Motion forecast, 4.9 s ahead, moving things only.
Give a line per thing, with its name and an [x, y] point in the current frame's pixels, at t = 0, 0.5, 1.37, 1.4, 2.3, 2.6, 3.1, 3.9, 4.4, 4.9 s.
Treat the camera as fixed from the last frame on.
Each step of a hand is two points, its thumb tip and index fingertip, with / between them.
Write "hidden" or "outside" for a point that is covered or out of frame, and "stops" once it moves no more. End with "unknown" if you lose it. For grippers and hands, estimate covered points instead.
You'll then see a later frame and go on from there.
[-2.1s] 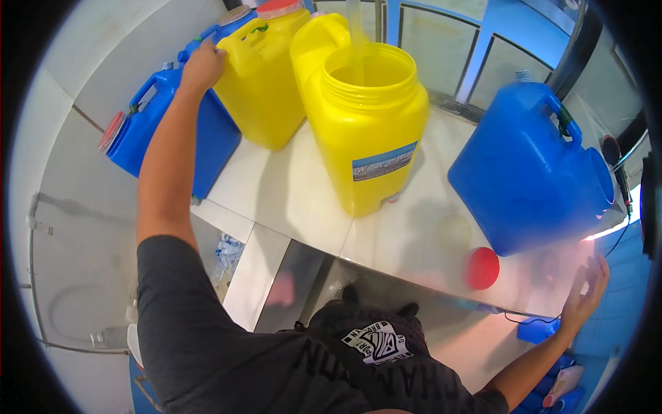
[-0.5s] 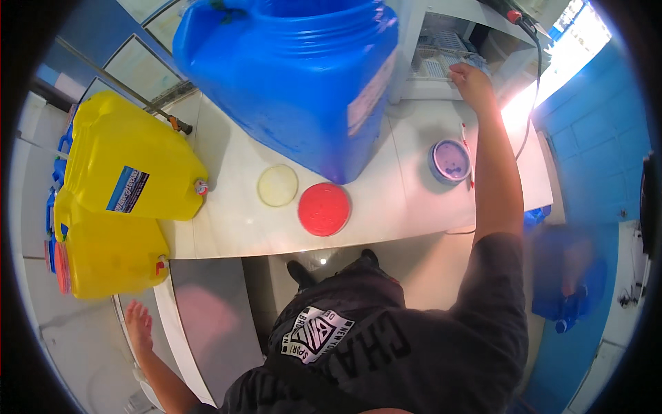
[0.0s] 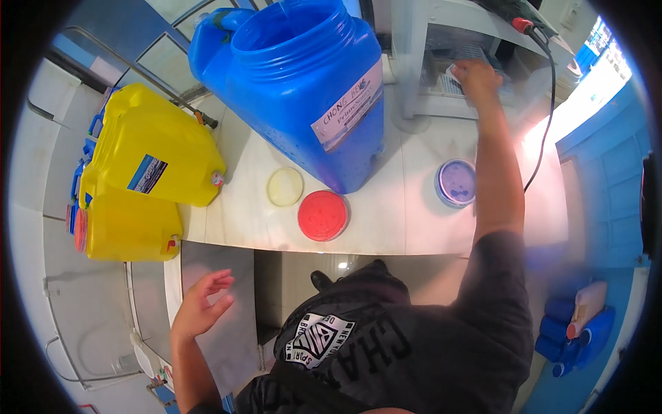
red and black heat gun: [507, 14] [507, 14] [507, 14] [507, 14] outside [596, 51] [258, 172] [208, 235] [214, 240] [385, 281]
printed plastic shrink seal: [453, 72] [344, 219] [338, 204] [333, 203] [179, 264] [178, 250] [185, 237] [191, 236] [191, 234] [164, 157]
left hand: [232, 300]/[228, 272] [339, 229]/[341, 212] [321, 216]/[324, 207] [315, 214]/[319, 206] [180, 267]/[179, 270] [175, 255]/[177, 256] [190, 242]/[180, 244] [190, 240]/[182, 238] [195, 246]/[182, 237] [190, 260]/[179, 254]
right hand: [453, 75]/[458, 68] [353, 242]/[347, 226] [342, 222]/[345, 217] [334, 222]/[338, 216] outside unknown

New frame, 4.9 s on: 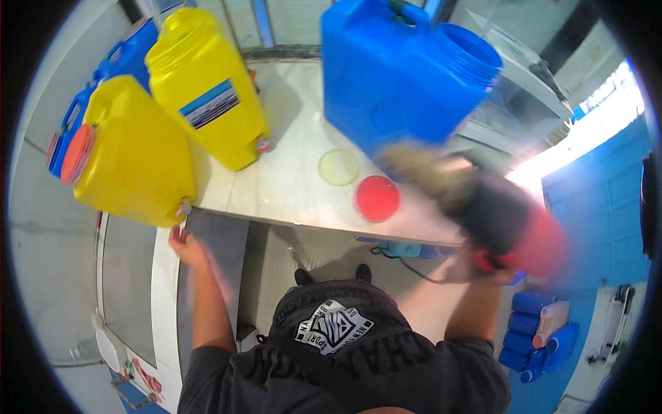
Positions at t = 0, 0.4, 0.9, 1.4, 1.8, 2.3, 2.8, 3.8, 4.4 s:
yellow jug with red lid: [132, 160] [132, 160] [130, 166] [160, 73] stops
blue jug with tan lid: [132, 54] [132, 54] [132, 54] [132, 54] [132, 54] [132, 54] [101, 106] [103, 115] [150, 173]
red and black heat gun: [502, 223] [571, 84] [520, 53] stops
left hand: [189, 234]/[176, 225] [166, 237]/[154, 236] [133, 213]/[130, 219] [112, 98]/[107, 101] [105, 62]/[103, 73] [117, 65]/[114, 59] [105, 84]/[101, 78] [109, 89]/[99, 76] [66, 216]/[71, 225]
right hand: [503, 254]/[486, 227] [563, 107]/[560, 103] [544, 71]/[549, 60] [537, 151]/[538, 144] [565, 197]/[568, 186] [557, 215]/[559, 202] [494, 140]/[493, 126] [225, 162]/[218, 158] [235, 174]/[228, 170]

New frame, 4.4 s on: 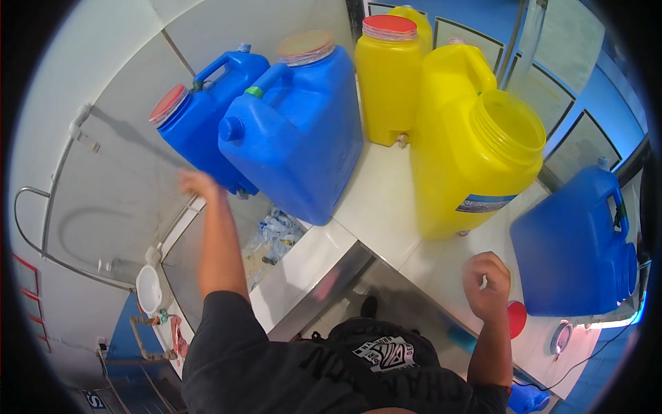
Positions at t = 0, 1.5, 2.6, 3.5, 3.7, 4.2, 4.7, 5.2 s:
printed plastic shrink seal: hidden [605, 313] [593, 319] [546, 345] [553, 343] [547, 323] [357, 285] [288, 195]
left hand: [187, 153]/[185, 161] [256, 182]/[248, 152] [312, 181]/[256, 162] [543, 343]/[546, 335] [550, 342]/[552, 336] [543, 325]/[545, 314] [362, 301]/[329, 279] [282, 200]/[268, 188]
right hand: [465, 272]/[466, 269] [605, 309]/[608, 305] [595, 323]/[597, 319] [549, 351]/[555, 346] [553, 349]/[551, 346] [599, 324]/[606, 317] [638, 241]/[641, 243] unknown

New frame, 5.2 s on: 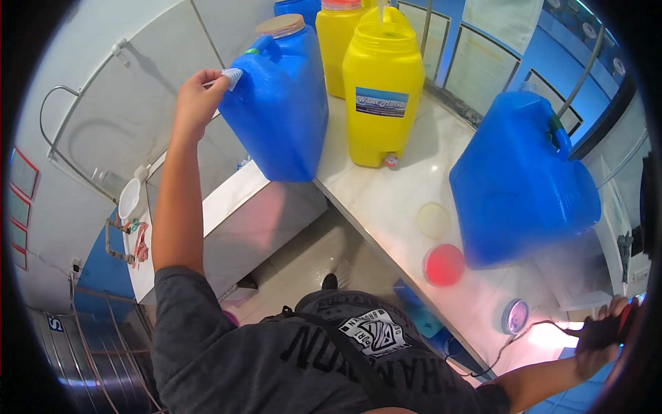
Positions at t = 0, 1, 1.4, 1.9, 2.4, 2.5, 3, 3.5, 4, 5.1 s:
blue jug with tan lid: [279, 103] [279, 103] [279, 103] [279, 103] [279, 103] [279, 103] [279, 103] [279, 103] [274, 75] [255, 99]
red and black heat gun: [619, 326] [355, 133] [314, 118] [328, 117] [531, 244] [606, 324] [623, 220] [620, 255] stops
left hand: [227, 77]/[224, 77] [244, 89]/[242, 57] [242, 96]/[242, 51] [234, 108]/[229, 56] [248, 84]/[240, 62] [229, 88]/[224, 65] [230, 83]/[213, 76] [246, 68]/[227, 55] [243, 30]/[253, 17] [243, 133]/[240, 135]

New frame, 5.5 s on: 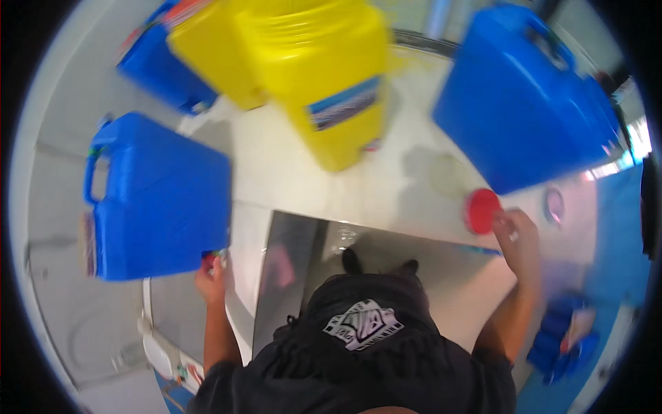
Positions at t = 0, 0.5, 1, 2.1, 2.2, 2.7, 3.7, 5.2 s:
red and black heat gun: [621, 121] [621, 121] [621, 121] [621, 121] [621, 121] [621, 121] hidden [367, 198]
printed plastic shrink seal: hidden hidden hidden [572, 248] [573, 244] [500, 207] [277, 221] [284, 216]
left hand: [217, 259]/[213, 259] [263, 218]/[251, 231] [320, 221]/[296, 217] [574, 235]/[578, 238] [575, 234]/[579, 237] [495, 212]/[486, 202] [277, 224]/[272, 230] [302, 228]/[279, 227]
right hand: [495, 223]/[498, 214] [584, 184]/[584, 179] [553, 133]/[555, 128] [566, 249]/[562, 245] [569, 244]/[564, 240] [612, 147]/[618, 129] unknown

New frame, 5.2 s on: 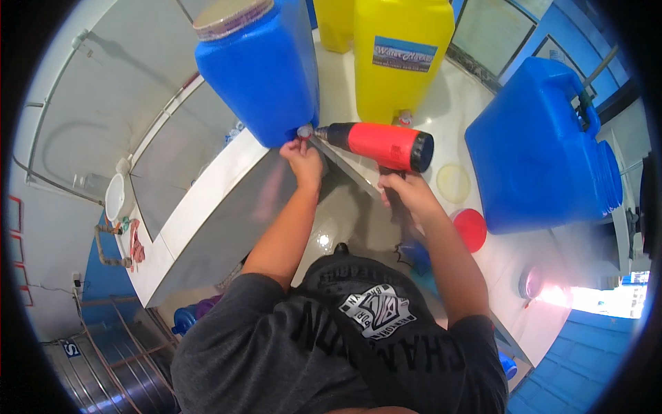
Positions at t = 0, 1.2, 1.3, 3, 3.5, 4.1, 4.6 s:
blue jug with tan lid: [264, 72] [238, 17] [239, 17] [224, 47] stops
red and black heat gun: [378, 145] [634, 290] [642, 249] hidden hidden hidden [618, 279]
left hand: [312, 150]/[295, 138] [256, 61]/[252, 42] [256, 76]/[252, 55] outside outside outside [251, 398]/[249, 395]
right hand: [384, 183]/[381, 175] [624, 293]/[625, 283] [633, 254]/[633, 246] [311, 352]/[300, 337] [253, 369]/[247, 362] [255, 315]/[256, 309] [301, 325]/[301, 312]

